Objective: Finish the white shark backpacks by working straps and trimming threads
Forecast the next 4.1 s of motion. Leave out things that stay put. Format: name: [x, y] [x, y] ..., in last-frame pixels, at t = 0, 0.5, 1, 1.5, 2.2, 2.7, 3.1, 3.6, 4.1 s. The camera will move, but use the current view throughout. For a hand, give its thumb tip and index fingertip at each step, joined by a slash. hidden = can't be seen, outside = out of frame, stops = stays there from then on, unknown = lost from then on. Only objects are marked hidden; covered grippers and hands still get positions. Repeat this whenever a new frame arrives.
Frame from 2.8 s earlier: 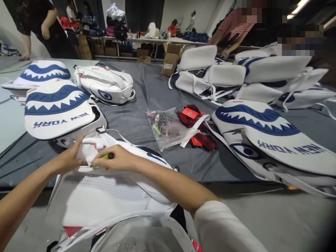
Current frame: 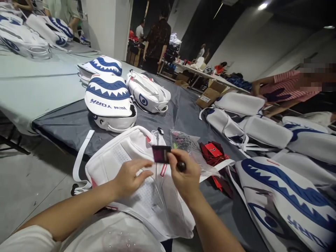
green and black pen-shaped trimming tool: [180, 165] [153, 154] [157, 155] [221, 186] [209, 178] [167, 151] [165, 152] [151, 143] [168, 180]
small black and pink tag: [161, 154] [139, 148] [143, 153] [139, 159] [145, 163] [154, 145] [139, 148] hidden hidden
left hand: [151, 169]/[153, 165] [134, 149]/[135, 150] [141, 159]/[138, 159] [138, 157]/[136, 158] [145, 161]/[142, 166] [128, 146]/[123, 133] [124, 146]/[122, 135] [120, 144]/[116, 137] unknown
right hand: [169, 153]/[167, 153] [145, 150]/[141, 151] [145, 155]/[151, 162] [208, 176]/[213, 186] [197, 171]/[196, 173] [160, 151]/[156, 150] [144, 149]/[141, 150] [131, 145]/[130, 145] [166, 184]/[163, 183]

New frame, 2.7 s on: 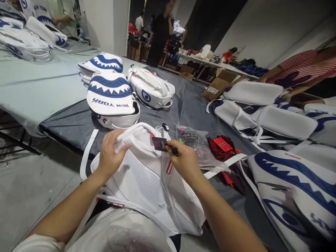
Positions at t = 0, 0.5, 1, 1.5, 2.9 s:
green and black pen-shaped trimming tool: [174, 150] [172, 150] [156, 142] [176, 180] hidden
small black and pink tag: [159, 143] [144, 146] hidden hidden hidden
left hand: [132, 146]/[127, 133] [128, 145]/[126, 134] [125, 144]/[120, 136] unknown
right hand: [166, 149]/[162, 149] [149, 148]/[147, 149] [136, 144]/[135, 145] [174, 184]/[170, 183] outside

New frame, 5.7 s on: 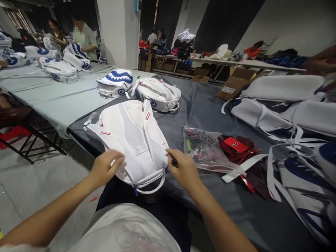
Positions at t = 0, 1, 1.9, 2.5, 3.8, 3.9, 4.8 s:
white shark backpack: [134, 143] [142, 156] [145, 155] [141, 136] [137, 133] [137, 134] [137, 140]
green and black pen-shaped trimming tool: [173, 161] [172, 166] [187, 187] [173, 163] [176, 146] [175, 146] [173, 144]
left hand: [126, 158]/[128, 154] [133, 139]/[127, 130] [139, 140]/[138, 137] [160, 169]/[162, 164] [162, 141]/[155, 141] [160, 141]/[154, 143] [157, 143]/[153, 145]
right hand: [169, 156]/[162, 151] [169, 167]/[172, 168] [168, 164]/[171, 165] [164, 152]/[161, 149] [168, 139]/[166, 144] [166, 140]/[165, 144] [164, 139]/[163, 143]

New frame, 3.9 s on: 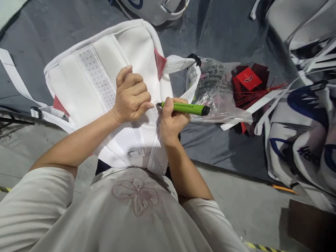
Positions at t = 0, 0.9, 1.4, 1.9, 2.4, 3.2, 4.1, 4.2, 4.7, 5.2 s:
white shark backpack: [110, 97] [115, 109] [139, 115] [148, 139] [134, 145] [142, 149] [134, 138] [134, 138] [130, 133] [136, 137]
green and black pen-shaped trimming tool: [185, 108] [182, 103] [161, 103] [172, 130] [154, 127] [166, 151] [156, 133] [157, 136] [155, 97] [154, 97]
left hand: [159, 103]/[145, 103] [153, 108]/[144, 106] [145, 103]/[148, 101] unknown
right hand: [170, 98]/[165, 104] [164, 97]/[162, 103] [152, 97]/[154, 108] [166, 115]/[168, 93] [143, 124]/[144, 112] [156, 132]/[148, 129] [145, 126]/[141, 112] [143, 126]/[138, 117] [150, 99]/[158, 76] [153, 98]/[156, 77]

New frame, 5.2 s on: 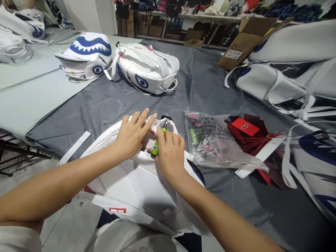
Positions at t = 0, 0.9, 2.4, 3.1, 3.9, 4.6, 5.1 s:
white shark backpack: [142, 178] [142, 174] [140, 173] [136, 165] [143, 199] [142, 198] [135, 190]
green and black pen-shaped trimming tool: [158, 143] [159, 160] hidden [156, 153] [130, 174] [140, 173] [131, 165]
left hand: [143, 140]/[156, 115] [143, 140]/[150, 112] [142, 138]/[149, 113] [144, 140]/[149, 112] [108, 165]/[123, 125] [109, 151]/[119, 120] [110, 147]/[121, 118]
right hand: [157, 144]/[158, 129] [158, 160]/[150, 160] unknown

